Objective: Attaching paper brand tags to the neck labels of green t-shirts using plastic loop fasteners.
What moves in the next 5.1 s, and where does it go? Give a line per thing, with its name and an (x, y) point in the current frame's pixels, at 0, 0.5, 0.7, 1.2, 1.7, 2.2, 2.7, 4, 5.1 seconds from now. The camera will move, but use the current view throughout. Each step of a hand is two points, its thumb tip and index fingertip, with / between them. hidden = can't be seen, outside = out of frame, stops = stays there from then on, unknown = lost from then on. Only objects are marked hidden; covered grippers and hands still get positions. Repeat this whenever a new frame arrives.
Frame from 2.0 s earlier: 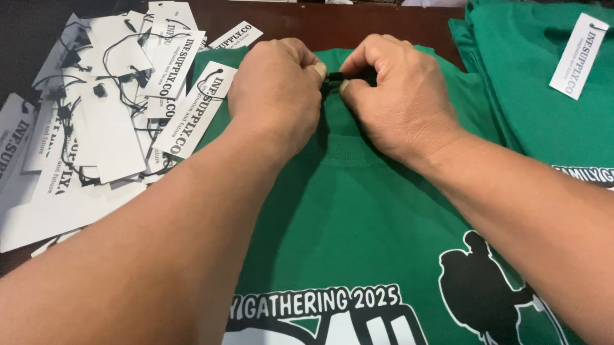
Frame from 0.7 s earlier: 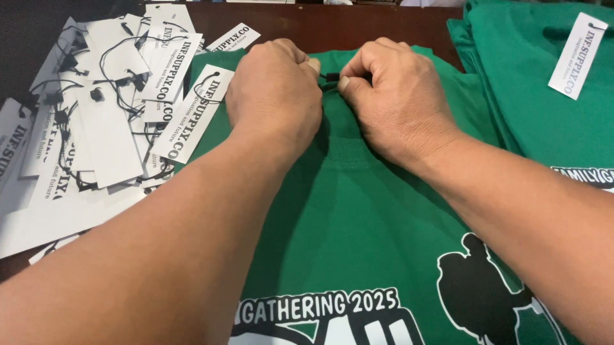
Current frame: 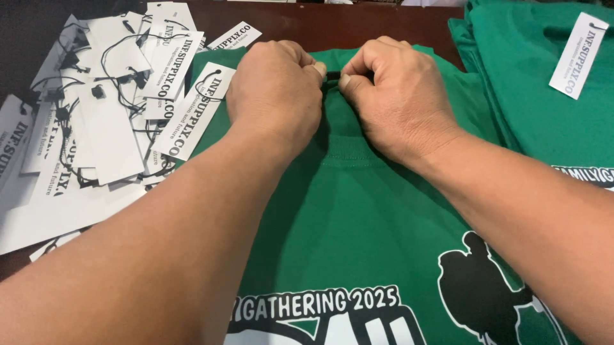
left hand: (317, 68)/(314, 85) (314, 74)/(314, 89) (316, 72)/(314, 89) (297, 58)/(307, 70) (301, 68)/(307, 67) (308, 73)/(307, 80) (303, 75)/(310, 85) (310, 77)/(315, 86) (316, 80)/(318, 88)

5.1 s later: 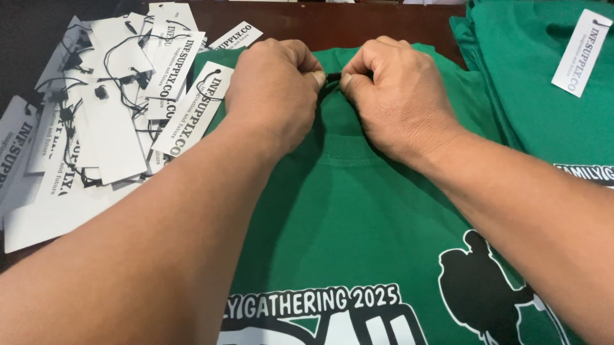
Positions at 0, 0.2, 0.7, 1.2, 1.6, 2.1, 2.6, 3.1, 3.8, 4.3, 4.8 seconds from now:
left hand: (317, 79)/(318, 87) (319, 79)/(320, 88) (311, 77)/(315, 89) (305, 80)/(312, 87) (314, 82)/(315, 90) (325, 78)/(320, 90) (313, 73)/(315, 78) (316, 67)/(310, 75) (298, 53)/(308, 56) (308, 76)/(308, 82) (311, 74)/(310, 83)
right hand: (348, 78)/(353, 88) (346, 80)/(351, 87) (346, 79)/(351, 87) (348, 78)/(353, 87) (348, 78)/(353, 87) (346, 80)/(349, 87) (348, 78)/(350, 86) (372, 70)/(362, 63) (349, 78)/(352, 87) (349, 74)/(355, 85) (350, 77)/(354, 82)

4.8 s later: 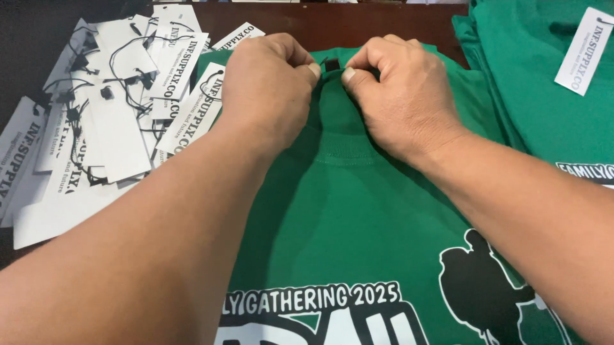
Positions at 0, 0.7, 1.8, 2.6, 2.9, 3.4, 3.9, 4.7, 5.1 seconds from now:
thin black loop fastener: hidden hidden (323, 79) hidden hidden (318, 60) (323, 69) (325, 74) (324, 80)
left hand: (312, 73)/(311, 82) (326, 70)/(319, 79) (311, 73)/(307, 81) (286, 39)/(285, 60) (294, 48)/(293, 65) (302, 56)/(302, 75) (310, 66)/(308, 82) (310, 71)/(310, 85) (308, 71)/(308, 87)
right hand: (351, 75)/(355, 81) (345, 65)/(345, 66) (352, 69)/(341, 73) (349, 71)/(355, 74) (348, 50)/(355, 51) (370, 63)/(365, 58) (348, 83)/(345, 83) (353, 75)/(352, 82) (360, 89)/(354, 85)

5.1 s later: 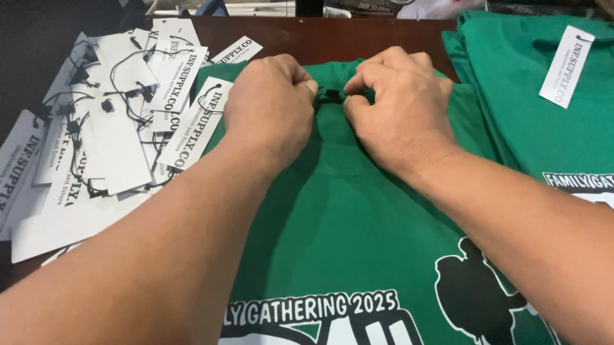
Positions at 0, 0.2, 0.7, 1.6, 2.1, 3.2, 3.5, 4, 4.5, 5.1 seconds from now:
right hand: (356, 102)/(349, 98) (350, 98)/(347, 102) (352, 92)/(350, 98) stops

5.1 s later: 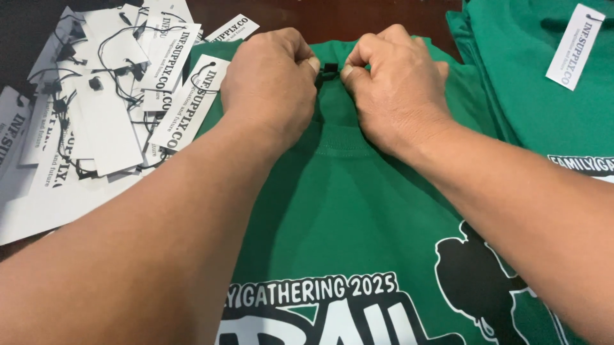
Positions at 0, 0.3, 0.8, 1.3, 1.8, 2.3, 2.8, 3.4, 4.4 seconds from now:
left hand: (306, 65)/(309, 78) (305, 67)/(310, 79) (307, 67)/(311, 79) (307, 67)/(311, 80) (309, 65)/(310, 77) (306, 65)/(308, 76) (307, 60)/(308, 73) (307, 58)/(308, 70) (307, 54)/(308, 63)

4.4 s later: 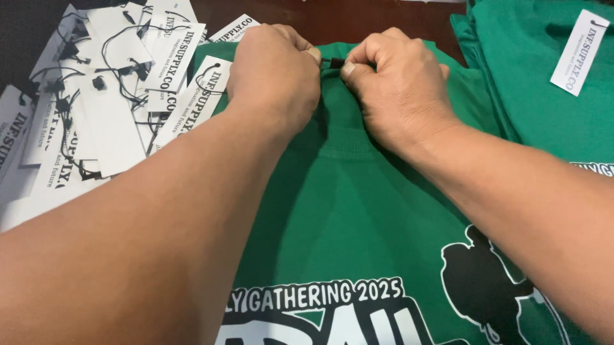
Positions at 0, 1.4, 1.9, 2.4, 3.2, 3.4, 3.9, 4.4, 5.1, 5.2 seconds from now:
left hand: (312, 55)/(312, 65) (313, 61)/(315, 72) (308, 63)/(314, 76) (310, 62)/(311, 70) (307, 66)/(314, 74) (309, 70)/(314, 79) (308, 61)/(309, 64) (308, 61)/(309, 66) (307, 66)/(313, 73) (307, 68)/(316, 76)

